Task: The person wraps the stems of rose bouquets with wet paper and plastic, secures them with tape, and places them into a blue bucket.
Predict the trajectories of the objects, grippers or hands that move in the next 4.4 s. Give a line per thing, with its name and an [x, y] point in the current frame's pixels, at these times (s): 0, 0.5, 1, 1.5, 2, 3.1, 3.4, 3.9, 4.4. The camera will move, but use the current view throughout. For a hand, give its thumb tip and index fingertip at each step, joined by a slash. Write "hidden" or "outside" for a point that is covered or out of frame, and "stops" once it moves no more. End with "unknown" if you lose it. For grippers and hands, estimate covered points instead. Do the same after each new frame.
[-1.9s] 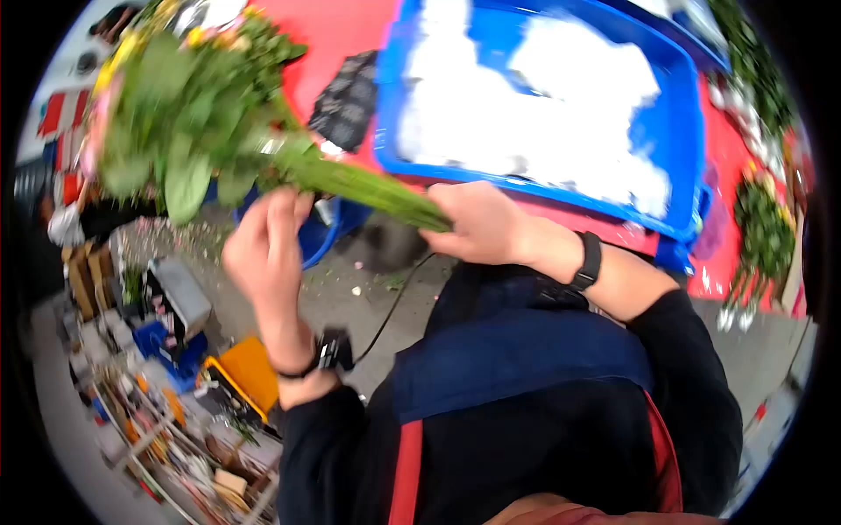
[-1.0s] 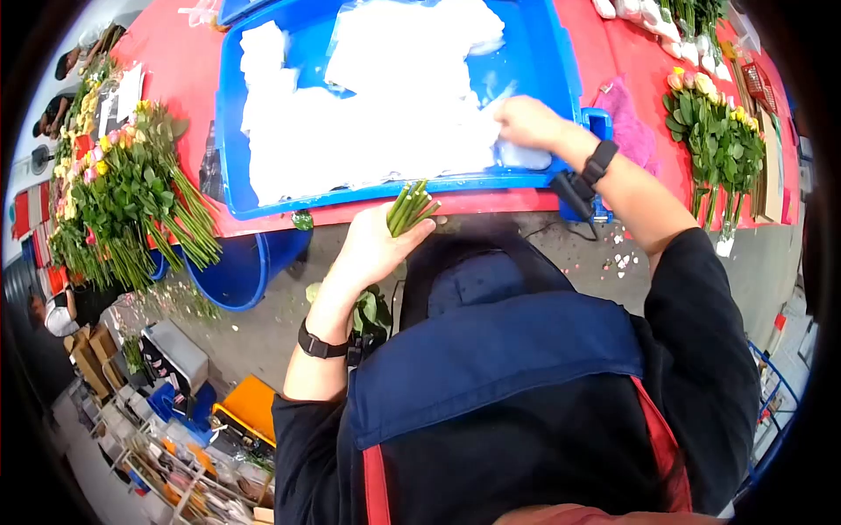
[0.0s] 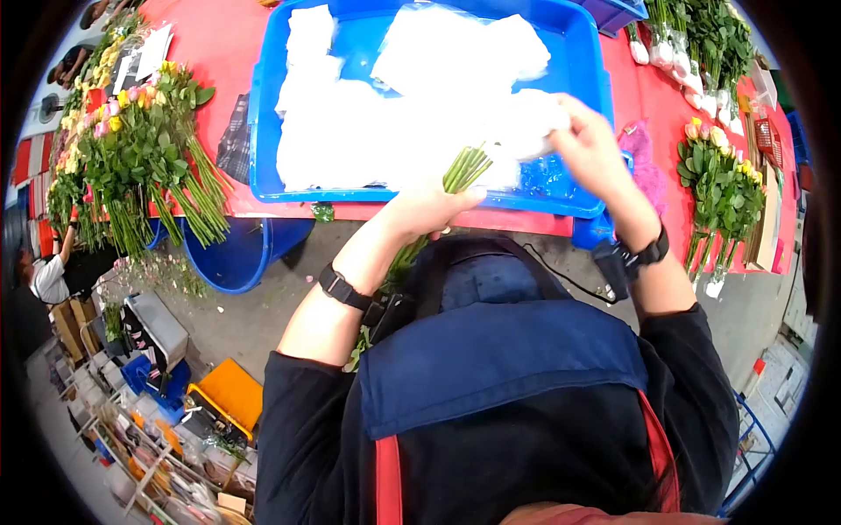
bouquet of mixed roses: [410, 249] [429, 258] [449, 247] [431, 256] [345, 255] [238, 252] [240, 264] [237, 256] [222, 291]
wet white paper sheet: [528, 125] [496, 136] [518, 140] [480, 139] [380, 127] [214, 172] [201, 177] [196, 176] [225, 170]
small clear plastic bag: hidden hidden hidden hidden hidden [316, 159] [268, 188] [277, 160] [266, 158]
left hand: [482, 196]/[461, 209] [476, 163]/[484, 189] [490, 145]/[504, 175] [484, 155]/[490, 170] [379, 136]/[392, 148] [241, 168]/[254, 173] [240, 172]/[259, 176] [241, 180]/[261, 181] [273, 190]/[278, 186]
right hand: [539, 138]/[528, 107] [487, 159]/[484, 111] [506, 148]/[494, 119] [478, 140]/[458, 145] [422, 157]/[422, 145] [317, 164]/[328, 155] [259, 192]/[268, 182] [294, 167]/[302, 164] [266, 142]/[273, 144]

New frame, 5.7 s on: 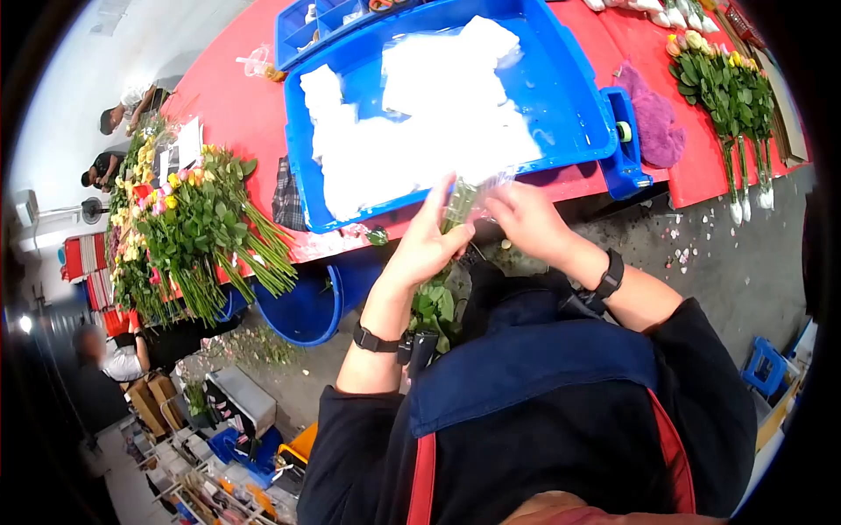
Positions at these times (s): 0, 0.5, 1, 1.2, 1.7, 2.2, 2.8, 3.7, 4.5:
bouquet of mixed roses: [434, 289] [518, 280] [614, 277] [600, 280] [554, 287] [571, 312] [637, 245] [725, 104] hidden
wet white paper sheet: [476, 160] [623, 210] [696, 223] [701, 237] [634, 195] [665, 251] hidden hidden hidden
small clear plastic bag: [473, 181] [617, 215] [692, 224] [696, 238] [630, 199] [661, 255] hidden hidden hidden
left hand: [479, 224]/[460, 180] [600, 242]/[584, 236] [671, 255]/[659, 260] [676, 265]/[662, 265] [611, 227]/[596, 223] [645, 281]/[627, 277] [659, 224]/[656, 218] [540, 225]/[537, 191] [262, 204]/[258, 216]
right hand: [485, 210]/[483, 201] [656, 174]/[657, 174] [669, 239]/[671, 216] [672, 201]/[675, 182] [658, 253]/[653, 263] [649, 224]/[630, 217] [709, 241]/[714, 211] [744, 177]/[744, 168] [493, 162]/[482, 143]

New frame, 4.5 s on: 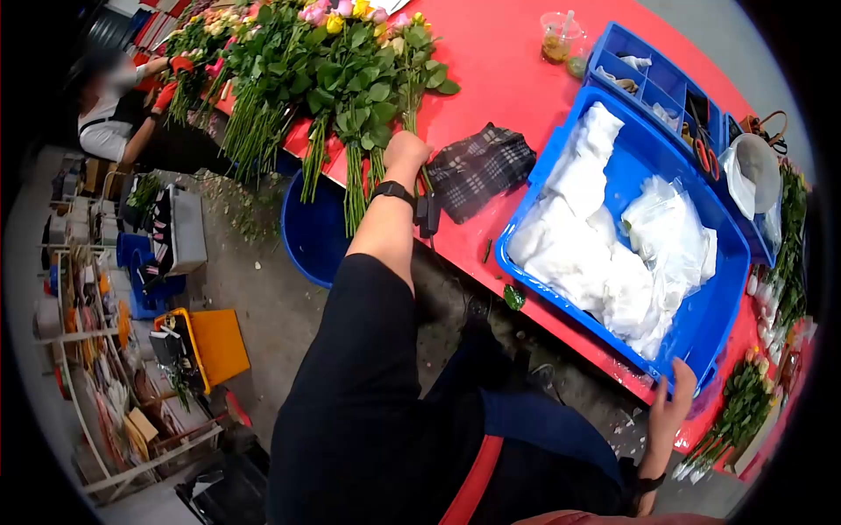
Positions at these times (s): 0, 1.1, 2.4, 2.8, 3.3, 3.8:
bouquet of mixed roses: [411, 92] [562, 361] [581, 415] [607, 398] [631, 388] [643, 397]
stack of wet white paper: [699, 252] [699, 252] [699, 252] [699, 252] [702, 269] [679, 336]
left hand: [434, 142]/[411, 144] [568, 383]/[567, 346] [605, 380]/[583, 365] [605, 367]/[586, 360] [616, 370]/[602, 360] [635, 382]/[621, 369]
right hand: [668, 380]/[677, 365] [625, 357]/[608, 347] [694, 347]/[690, 344] [703, 352]/[703, 345] [707, 273]/[700, 275] [675, 355]/[680, 342]

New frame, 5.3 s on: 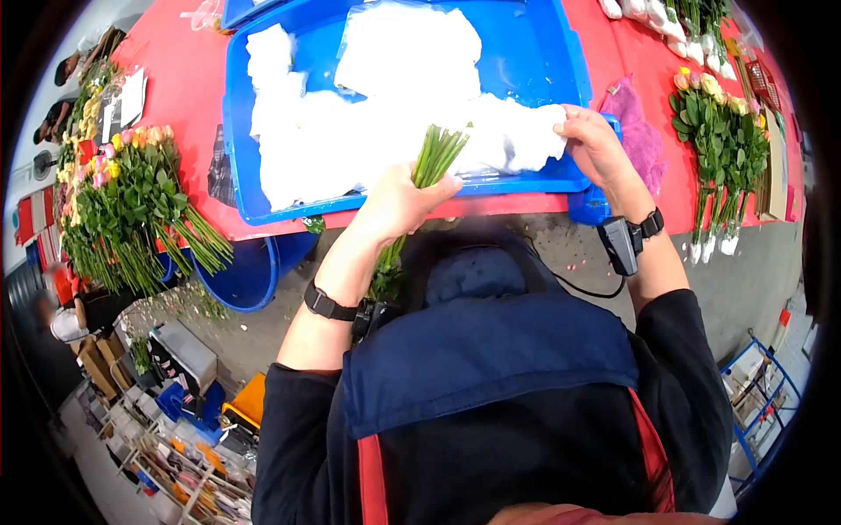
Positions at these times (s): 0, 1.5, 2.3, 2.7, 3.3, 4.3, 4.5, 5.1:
bouquet of mixed roses: [397, 243] [368, 270] [321, 254] [274, 250] [267, 269] [398, 300] [378, 318] [358, 340]
wet white paper sheet: [532, 135] [406, 152] [340, 135] [270, 135] [277, 158] [426, 155] [420, 159] [329, 203]
small clear plastic bag: hidden hidden hidden hidden [360, 162] [446, 172] [441, 165] [346, 239]
left hand: [459, 182]/[448, 192] [429, 189]/[424, 194] [317, 156]/[344, 166] [255, 156]/[281, 156] [272, 177]/[287, 186] [418, 191]/[421, 188] [434, 201]/[428, 201] [337, 235]/[349, 226]
right hand: [553, 125]/[534, 120] [406, 173]/[391, 128] [315, 148]/[308, 155] [301, 112]/[310, 108] [366, 152]/[368, 147] [454, 176]/[463, 177] [482, 163]/[480, 159] [360, 312]/[359, 299]

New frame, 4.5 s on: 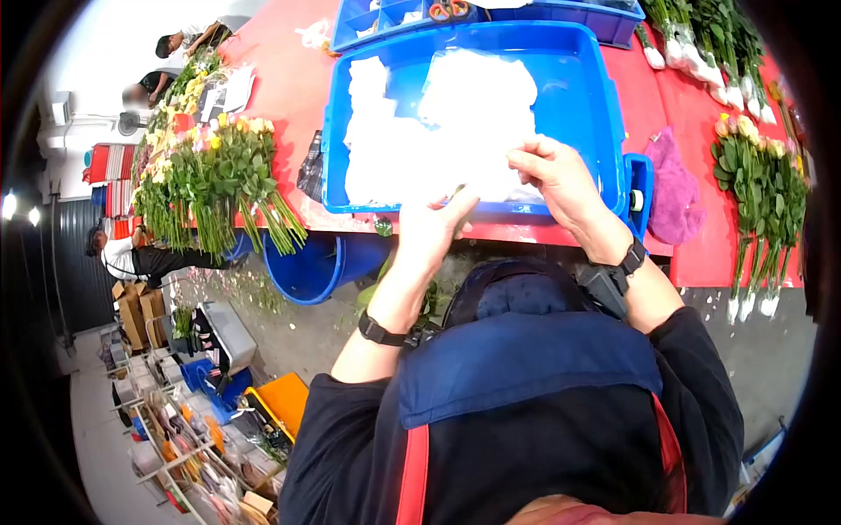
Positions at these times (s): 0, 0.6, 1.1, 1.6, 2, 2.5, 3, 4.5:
bouquet of mixed roses: [414, 282] [393, 306] [411, 306] [463, 314] [514, 318] [589, 355] [540, 339] [784, 201]
wet white paper sheet: [467, 164] [394, 182] [459, 190] [546, 222] [639, 280] [687, 312] [624, 256] hidden
small clear plastic bag: [480, 168] [402, 212] [450, 233] [536, 235] [629, 284] [679, 316] [618, 261] hidden
left hand: [473, 195]/[470, 198] [397, 203]/[407, 203] [446, 265]/[451, 234] [526, 275]/[520, 263] [601, 303]/[590, 292] [653, 341]/[633, 331] [596, 287]/[583, 279] [769, 315]/[777, 308]
right hand: [508, 167]/[507, 165] [402, 284]/[404, 277] [462, 270]/[474, 249] [529, 313]/[535, 303] [640, 279]/[640, 276] [655, 281]/[660, 263] [624, 325]/[622, 331] [754, 310]/[757, 302]

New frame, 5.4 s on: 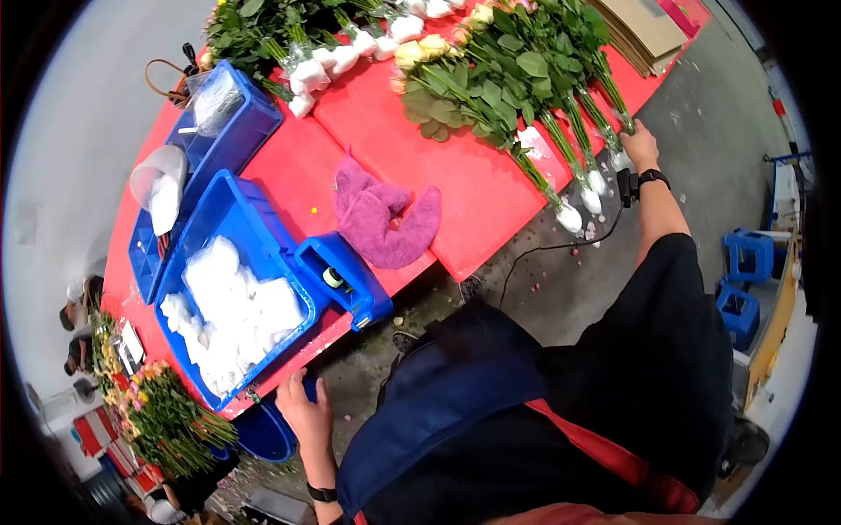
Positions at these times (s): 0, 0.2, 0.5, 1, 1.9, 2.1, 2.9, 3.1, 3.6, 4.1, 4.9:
bouquet of mixed roses: [589, 59] [598, 64] [603, 72] [599, 41] [594, 33] [602, 26] [596, 6] outside hidden hidden hidden
bunch of wrapped rose bouquets: [506, 85] [506, 85] [506, 85] [524, 76] [556, 54] [570, 46] [566, 28] [567, 30] [519, 116] hidden hidden
small clear plastic bag: [623, 138] [631, 137] [638, 146] [627, 151] [630, 146] [636, 143] hidden hidden hidden hidden hidden
left hand: [320, 381]/[305, 369] [347, 363]/[340, 353] [429, 287]/[427, 273] [528, 126]/[521, 129] [576, 119]/[574, 114] [594, 111]/[590, 101] [598, 65]/[592, 66] [608, 83]/[595, 89] [289, 370]/[295, 363] [251, 440]/[252, 435] [192, 470]/[190, 469]
right hand: [624, 133]/[634, 119] [630, 146]/[648, 132] [645, 191]/[665, 172] [605, 124]/[624, 87] [616, 122]/[613, 107] [623, 119]/[623, 104] [635, 71]/[636, 60] [636, 80]/[636, 66] [448, 254]/[445, 253] [258, 428]/[259, 423] [208, 466]/[210, 461]

